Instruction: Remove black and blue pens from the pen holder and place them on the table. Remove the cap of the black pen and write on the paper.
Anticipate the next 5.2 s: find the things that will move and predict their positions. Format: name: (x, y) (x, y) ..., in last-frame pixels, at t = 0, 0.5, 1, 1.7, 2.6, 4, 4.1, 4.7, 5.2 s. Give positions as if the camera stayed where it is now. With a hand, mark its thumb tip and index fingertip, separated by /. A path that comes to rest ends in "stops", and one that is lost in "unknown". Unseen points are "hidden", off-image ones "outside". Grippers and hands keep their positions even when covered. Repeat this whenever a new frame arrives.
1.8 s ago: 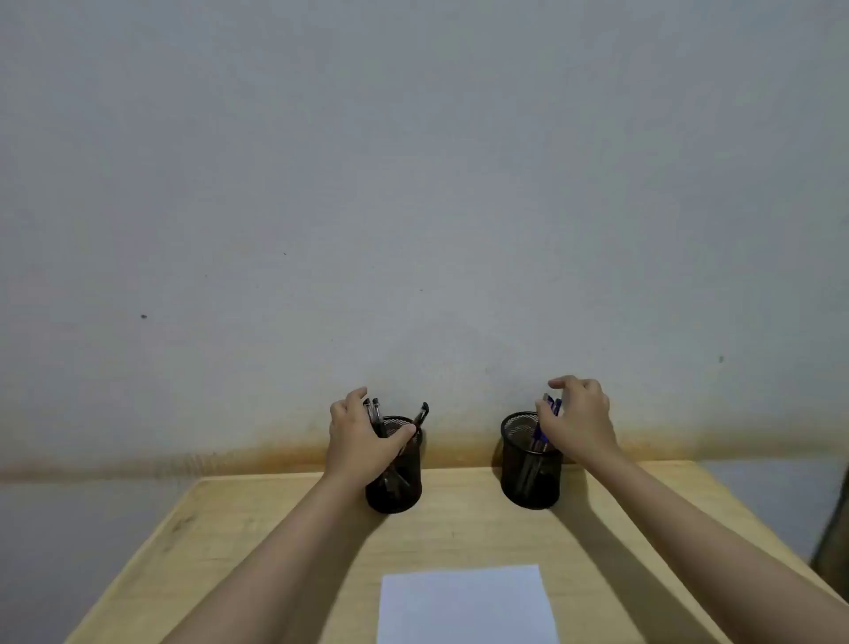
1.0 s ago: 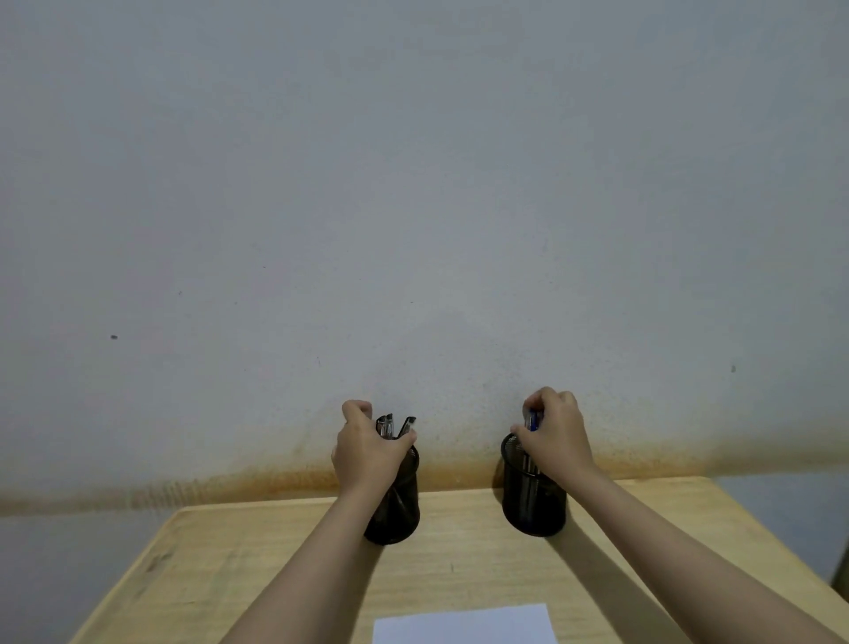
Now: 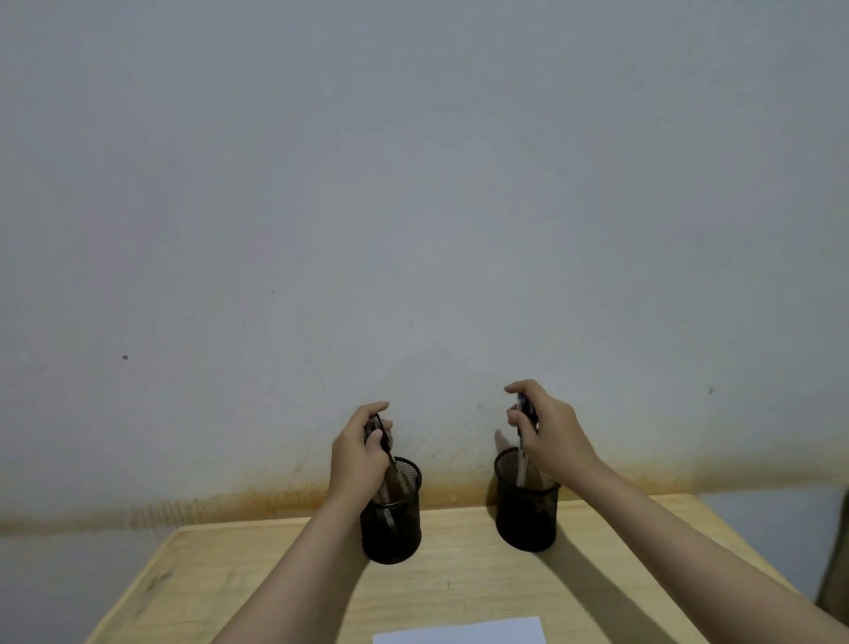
bunch of black pens: (386, 467) (350, 524) (355, 601) (347, 640) stops
pair of blue pens: (524, 438) (511, 543) (498, 639) outside stops
black gel pen: hidden (361, 546) (365, 621) outside (416, 623) (504, 628) (498, 615) (496, 633) (458, 637)
left hand: (372, 435)/(391, 408) (298, 488)/(291, 459) (318, 565)/(311, 554) outside outside/(368, 624) outside outside outside outside
right hand: (515, 410)/(507, 390) (525, 468)/(528, 453) (523, 565)/(536, 547) outside/(406, 628) (485, 600)/(481, 599) (446, 629)/(452, 626) (441, 615)/(446, 614) (450, 640)/(443, 634) (400, 639)/outside

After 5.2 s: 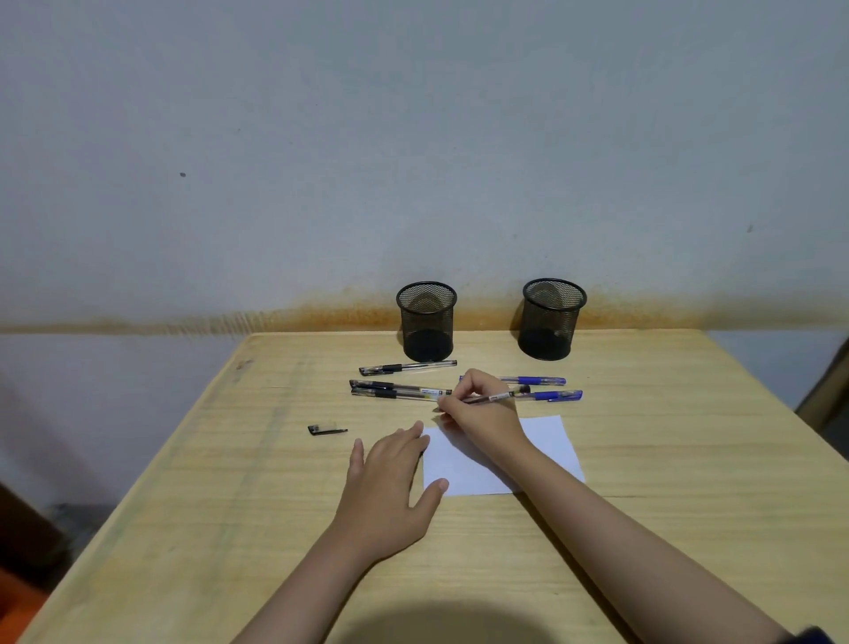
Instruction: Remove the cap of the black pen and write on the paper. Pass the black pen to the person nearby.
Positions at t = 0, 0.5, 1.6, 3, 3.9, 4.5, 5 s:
black gel pen: (486, 398) (473, 402) (477, 402) (468, 411) (443, 433) (442, 436) (472, 420)
black pen cap: (326, 430) (326, 430) (326, 430) (360, 434) (381, 450) (378, 455) (435, 420)
left hand: (443, 475)/(431, 432) (441, 477)/(423, 428) (441, 477)/(424, 432) (367, 439)/(366, 427) (391, 459)/(392, 443) (391, 460)/(396, 448) (436, 425)/(443, 418)
right hand: (440, 398)/(449, 406) (436, 404)/(447, 411) (443, 408)/(455, 412) (414, 412)/(430, 413) (411, 434)/(408, 432) (407, 445)/(405, 433) (464, 431)/(456, 409)

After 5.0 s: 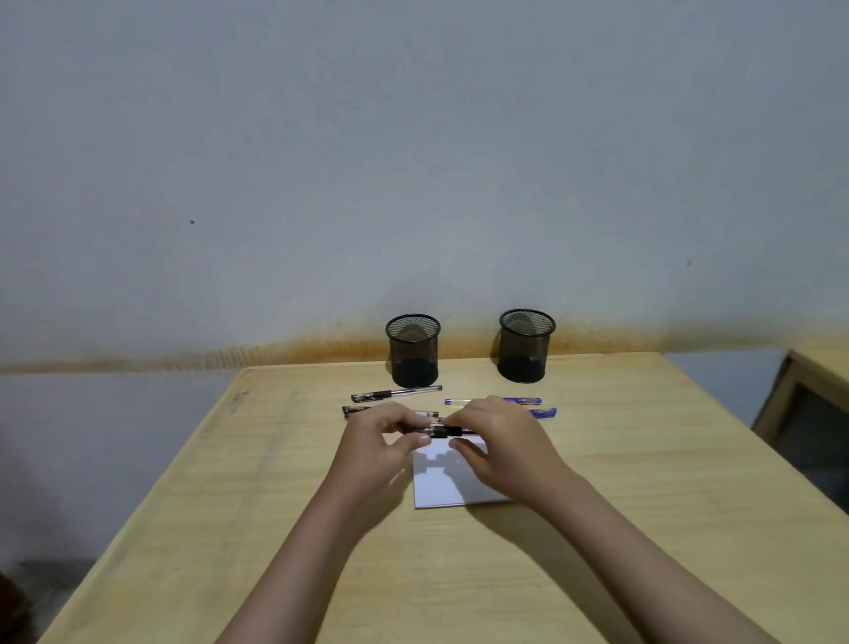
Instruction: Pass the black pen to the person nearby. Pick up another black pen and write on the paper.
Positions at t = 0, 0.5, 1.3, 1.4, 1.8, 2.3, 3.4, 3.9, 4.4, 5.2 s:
black gel pen: (458, 432) (728, 459) hidden hidden hidden hidden hidden hidden hidden hidden
black gel pen: hidden hidden hidden hidden hidden (394, 424) (438, 418) (462, 407) (543, 362) (466, 401)
black pen cap: (424, 432) (685, 438) hidden hidden hidden hidden hidden hidden hidden hidden
black pen cap: hidden hidden hidden hidden hidden hidden (385, 421) (400, 414) (268, 423) (345, 447)
left hand: (426, 438)/(432, 429) (671, 500)/(660, 433) (817, 597)/(792, 526) (813, 591)/(782, 526) (631, 537)/(613, 471) (389, 495)/(364, 444) (386, 441)/(391, 416) (402, 416)/(409, 407) (270, 426)/(279, 418) (422, 471)/(406, 429)
right hand: (451, 442)/(443, 423) (726, 469)/(720, 452) outside outside (741, 494)/(729, 485) (445, 431)/(440, 433) (447, 417)/(449, 418) (431, 404)/(431, 407) (500, 347)/(504, 358) (429, 405)/(433, 412)

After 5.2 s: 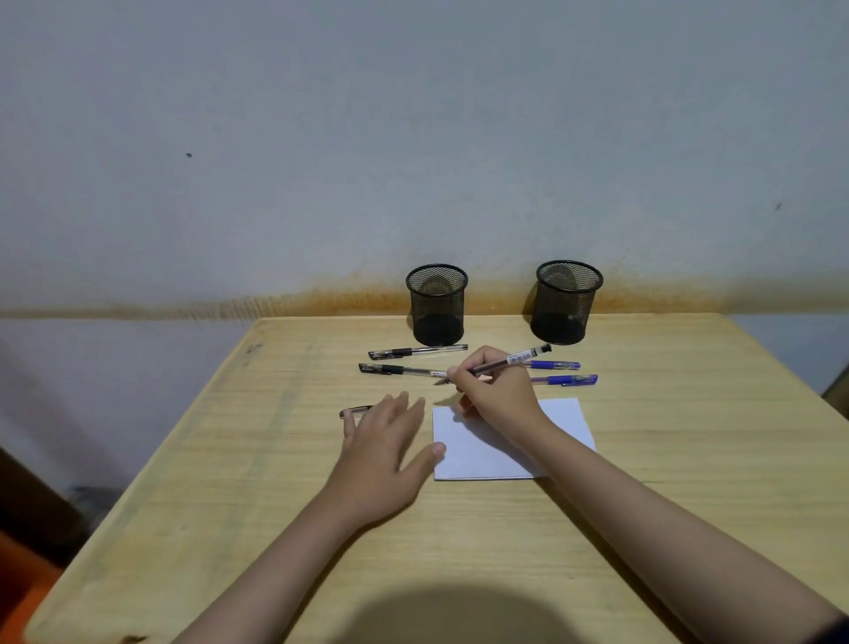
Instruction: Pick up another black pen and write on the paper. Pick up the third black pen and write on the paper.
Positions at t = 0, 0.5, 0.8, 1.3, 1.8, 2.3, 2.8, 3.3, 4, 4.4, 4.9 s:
black gel pen: (494, 365) (493, 377) (491, 382) (481, 382) (483, 382) (488, 383) (488, 381) (484, 382) (488, 381) (515, 369) (478, 383)
black pen cap: (356, 412) (356, 412) (356, 412) (356, 412) (356, 412) (356, 412) (356, 412) (356, 412) (356, 412) (367, 407) (379, 408)
left hand: (442, 442)/(425, 394) (442, 455)/(426, 399) (442, 456)/(426, 399) (442, 456)/(428, 399) (441, 456)/(427, 399) (442, 456)/(428, 400) (442, 456)/(428, 400) (442, 456)/(428, 399) (443, 456)/(428, 400) (377, 412)/(368, 384) (387, 418)/(382, 402)
right hand: (451, 369)/(456, 376) (446, 380)/(460, 388) (450, 383)/(461, 392) (443, 393)/(454, 396) (445, 393)/(456, 397) (450, 391)/(462, 395) (450, 391)/(460, 395) (447, 393)/(459, 397) (454, 391)/(466, 395) (468, 343)/(485, 369) (448, 375)/(448, 381)

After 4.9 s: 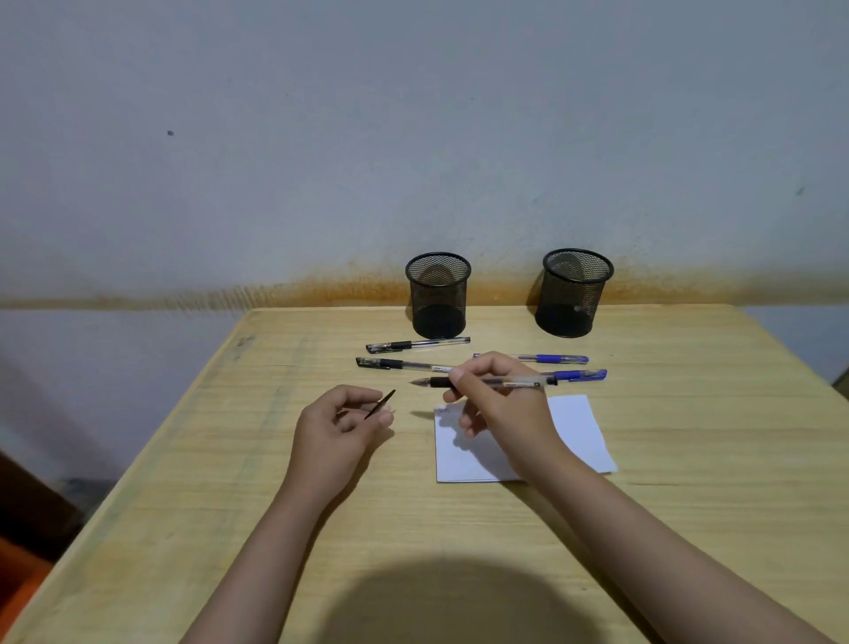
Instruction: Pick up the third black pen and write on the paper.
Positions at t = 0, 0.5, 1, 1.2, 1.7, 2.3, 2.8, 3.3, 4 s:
black gel pen: (486, 382) (462, 394) (440, 408) (437, 395) (429, 449) (315, 460) (296, 482) stops
black gel pen: (409, 365) (409, 365) (409, 365) (409, 365) (409, 365) (409, 365) (397, 364) (395, 368) (466, 394)
black pen cap: (378, 406) (386, 405) (385, 419) (385, 409) (390, 420) (344, 400) (327, 406) (327, 406) hidden
black pen cap: (369, 363) (369, 363) (369, 363) (369, 363) (369, 363) (369, 363) (366, 362) (350, 355) (389, 402)
left hand: (386, 416)/(381, 400) (397, 415)/(395, 397) (396, 427)/(398, 410) (399, 418)/(401, 402) (396, 427)/(401, 405) (293, 430)/(282, 392) (288, 431)/(282, 390) (292, 419)/(277, 375) (400, 406)/(406, 389)
right hand: (452, 372)/(452, 378) (437, 386)/(437, 395) (417, 413)/(419, 413) (419, 404)/(419, 399) (428, 447)/(418, 431) (324, 452)/(350, 406) (374, 369)/(389, 348) (394, 369)/(392, 373) (427, 395)/(423, 396)

